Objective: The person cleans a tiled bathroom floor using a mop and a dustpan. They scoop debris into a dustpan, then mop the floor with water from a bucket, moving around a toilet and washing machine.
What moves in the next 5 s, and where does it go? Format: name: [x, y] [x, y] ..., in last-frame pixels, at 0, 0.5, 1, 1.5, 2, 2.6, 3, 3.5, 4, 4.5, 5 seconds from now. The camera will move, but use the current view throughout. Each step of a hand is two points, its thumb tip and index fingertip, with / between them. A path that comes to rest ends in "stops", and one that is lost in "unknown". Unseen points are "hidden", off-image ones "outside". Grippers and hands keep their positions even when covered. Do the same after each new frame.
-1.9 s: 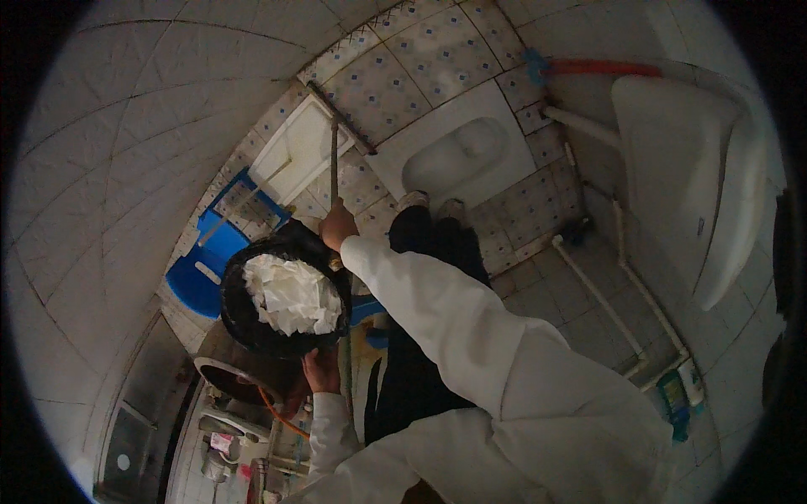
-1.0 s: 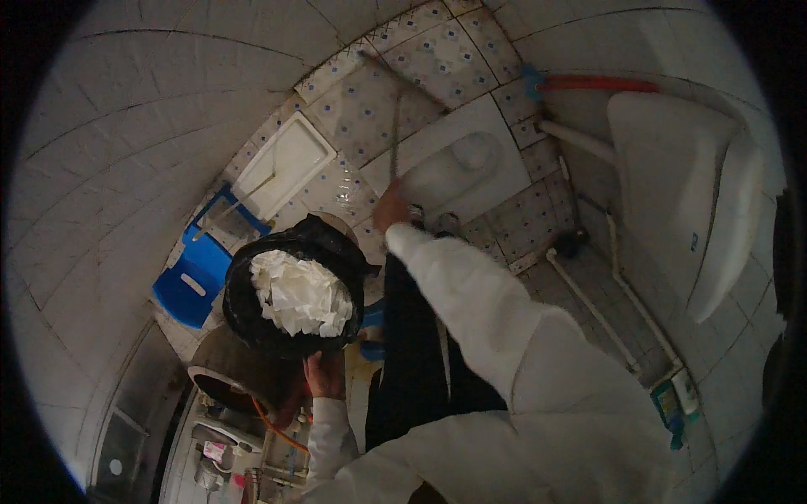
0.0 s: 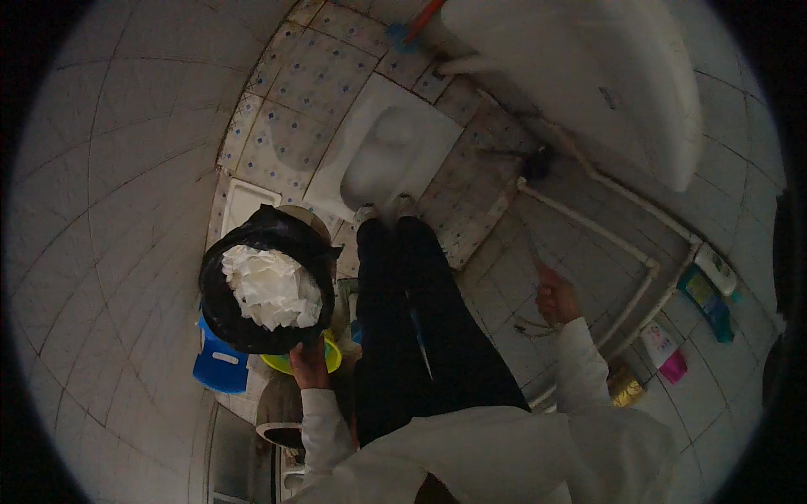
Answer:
trash bin with black liner: [270, 280] [270, 280] [267, 279] [266, 279] [269, 280] [266, 289] [267, 288] [263, 277] [270, 274] [259, 274] [294, 244]
long-handled floor squeegee: [523, 220] [459, 173] [463, 161] [480, 159] [399, 82] [292, 199] [370, 64] [326, 165] [298, 210] [521, 178] [383, 141]
left hand: [299, 345]/[298, 329] [299, 345]/[298, 329] [303, 341]/[301, 328] [304, 339]/[303, 329] [308, 338]/[306, 328] [313, 342]/[317, 329] [314, 337]/[317, 325] [308, 331]/[312, 319] [300, 332]/[302, 317] [284, 327]/[286, 313] [301, 306]/[297, 292]
right hand: [542, 271]/[536, 261] [428, 202]/[435, 196] [428, 204]/[436, 186] [470, 205]/[477, 201] [399, 120]/[402, 121] [326, 224]/[320, 215] [376, 114]/[381, 98] [359, 177]/[353, 172] [337, 221]/[328, 210] [512, 204]/[519, 192] [408, 173]/[405, 171]

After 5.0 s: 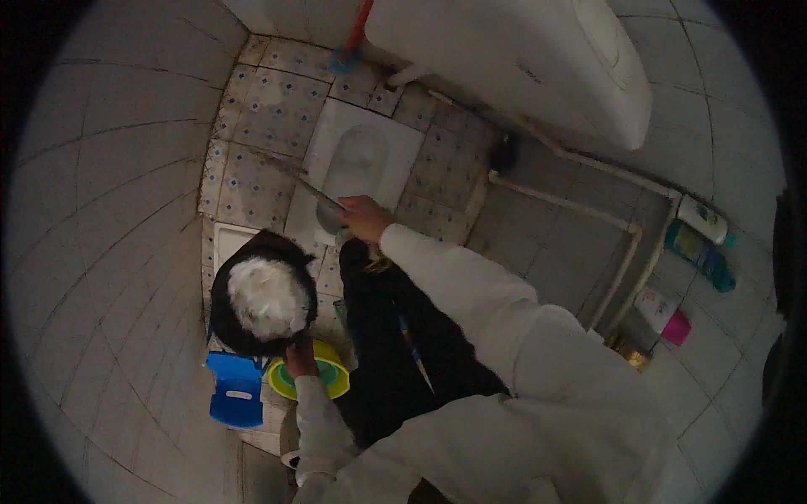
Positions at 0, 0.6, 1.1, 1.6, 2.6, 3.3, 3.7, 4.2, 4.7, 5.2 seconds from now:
trash bin with black liner: [265, 295] [419, 211] [408, 213] stops
long-handled floor squeegee: [310, 189] [370, 133] [272, 191] [284, 175] [241, 173] [232, 315] [229, 356] [200, 423] [204, 462] [211, 473]
left hand: [290, 343]/[285, 331] [406, 234]/[389, 217] [358, 268]/[349, 258] [352, 359]/[333, 351] [249, 382]/[234, 387] [324, 410]/[325, 410] [349, 420]/[354, 418] [371, 420]/[373, 418] [346, 429]/[349, 426] [335, 436]/[336, 431]
right hand: [339, 212]/[338, 209] [383, 153]/[382, 148] [308, 241]/[307, 226] [326, 213]/[319, 198] [290, 201]/[293, 196] [255, 313]/[253, 303] [220, 345]/[222, 336] [180, 423]/[183, 421] [182, 471]/[181, 470] [191, 480]/[188, 479]

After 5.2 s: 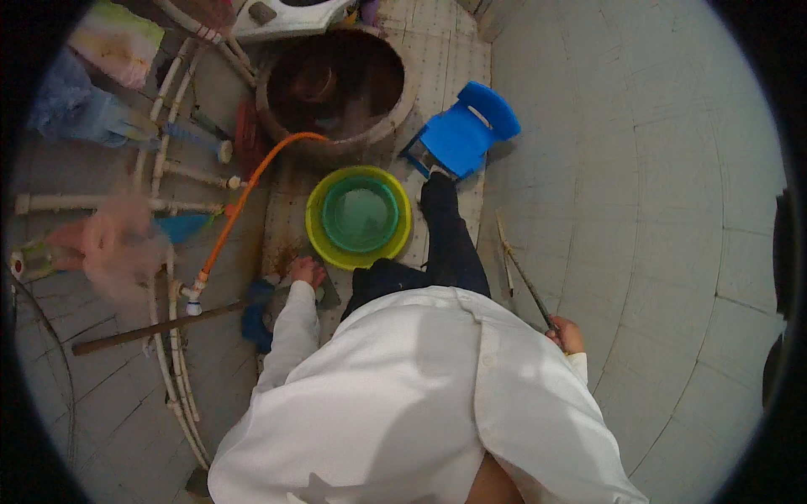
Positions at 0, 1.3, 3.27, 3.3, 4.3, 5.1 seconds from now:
long-handled floor squeegee: [523, 277] [475, 26] [485, 162] [485, 163] [502, 165] [505, 163]
reddish plastic water ladle: [311, 83] [311, 83] [320, 91] [318, 88] [428, 191] [350, 89]
left hand: [312, 259]/[310, 258] [408, 105]/[406, 108] [501, 136]/[497, 137] [501, 137]/[497, 137] [508, 139]/[502, 140] [513, 138]/[505, 141]
right hand: [554, 316]/[555, 322] [533, 27]/[527, 32] [324, 73]/[315, 74] [327, 71]/[319, 71] [408, 174]/[407, 177] [354, 76]/[344, 79]

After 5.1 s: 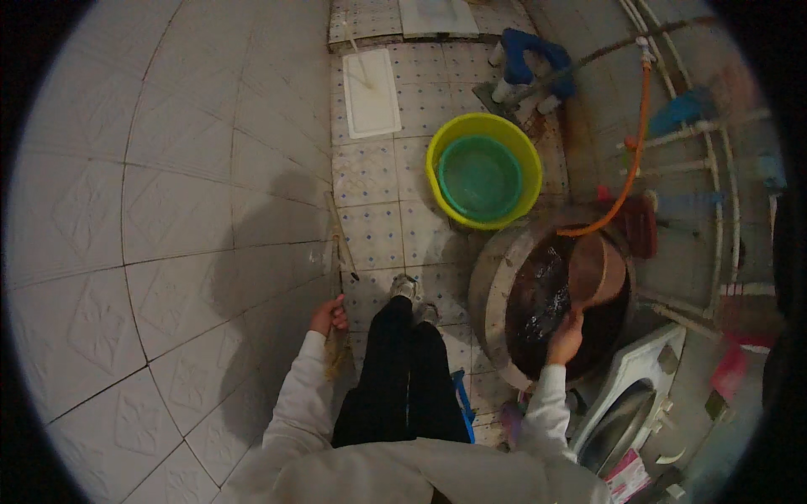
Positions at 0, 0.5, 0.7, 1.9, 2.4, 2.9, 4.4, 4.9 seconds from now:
long-handled floor squeegee: [338, 262] [351, 263] [344, 268] [334, 273] [352, 253] [419, 154] [478, 122] [483, 93]
white toilet cover with long handle: [371, 92] [371, 92] [371, 92] [371, 92] [371, 92] [371, 92] [364, 87] [362, 27]
reddish plastic water ladle: [594, 273] [543, 306] [556, 306] [586, 154] [559, 300] hidden hidden hidden
left hand: [335, 300]/[342, 295] [340, 299]/[345, 297] [338, 303]/[344, 298] [335, 317]/[343, 311] [357, 299]/[362, 292] [447, 209]/[436, 204] [361, 99]/[362, 103] [366, 76]/[368, 81]
right hand: [566, 313]/[575, 305] [534, 326]/[528, 333] [545, 332]/[540, 340] [587, 210]/[593, 207] [548, 326]/[557, 322] [473, 264]/[469, 257] [505, 166]/[508, 167] [501, 111]/[502, 119]

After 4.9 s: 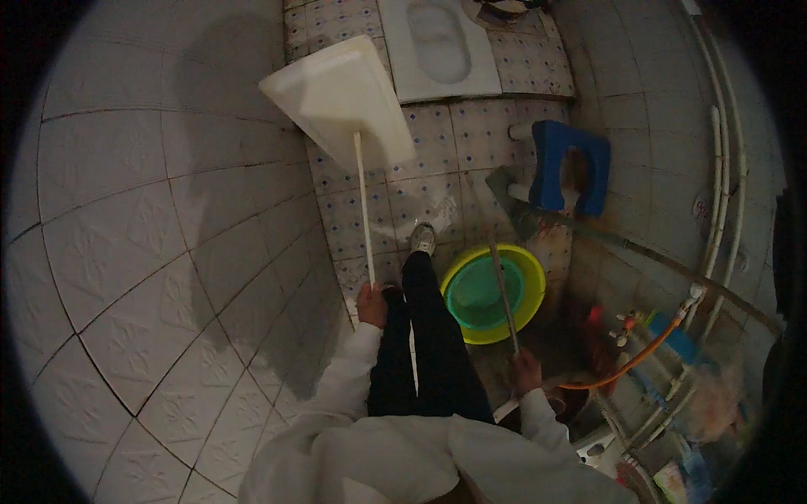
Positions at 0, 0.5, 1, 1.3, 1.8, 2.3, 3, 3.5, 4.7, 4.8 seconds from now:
long-handled floor squeegee: [504, 296] [509, 274] [531, 202] [522, 61] [517, 8] [532, 9] [564, 94] [402, 6] [347, 37] [345, 48]
white toilet cover with long handle: [340, 107] [363, 94] [405, 44] [424, 41] [440, 38] [452, 37] stops
left hand: [376, 285]/[378, 286] [407, 270]/[408, 278] [434, 178]/[432, 188] [426, 82]/[429, 84] [454, 35]/[452, 36] outside [442, 73]/[431, 69] [155, 283]/[115, 263] [132, 298]/[89, 303] [128, 291]/[84, 295]
right hand: [514, 356]/[514, 350] [514, 342]/[512, 334] [537, 289]/[537, 279] [543, 108]/[539, 114] [541, 41]/[539, 42] [567, 48]/[565, 44] [596, 157]/[597, 135] [471, 40]/[460, 27] [393, 64]/[387, 53] [381, 80]/[385, 70]

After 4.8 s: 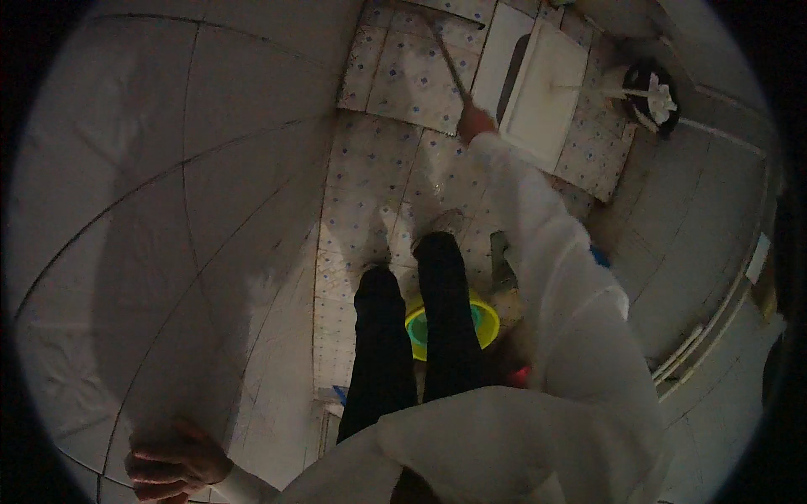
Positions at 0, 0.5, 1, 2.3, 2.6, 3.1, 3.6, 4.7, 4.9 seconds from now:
long-handled floor squeegee: [448, 57] [389, 210] [422, 277] [363, 213] [434, 286] [492, 312] [489, 315] [579, 243] [552, 238]
blue U-shaped toilet stool: [598, 257] [598, 257] [598, 257] [598, 257] [598, 257] [598, 257] [597, 276] [414, 39] [419, 43]
left hand: [183, 425]/[132, 442] [344, 267]/[316, 245] [427, 312]/[421, 304] [368, 236]/[365, 236] [425, 323]/[423, 311] [514, 261]/[515, 253] [562, 258]/[561, 246] [396, 4]/[382, 5] [401, 71]/[389, 56]
right hand: [466, 122]/[475, 109] [421, 264]/[422, 251] [411, 356]/[420, 341] [375, 290]/[376, 287] [418, 353]/[426, 341] [482, 349]/[480, 347] [468, 346]/[483, 334] [551, 287]/[559, 277] [515, 294]/[525, 280]

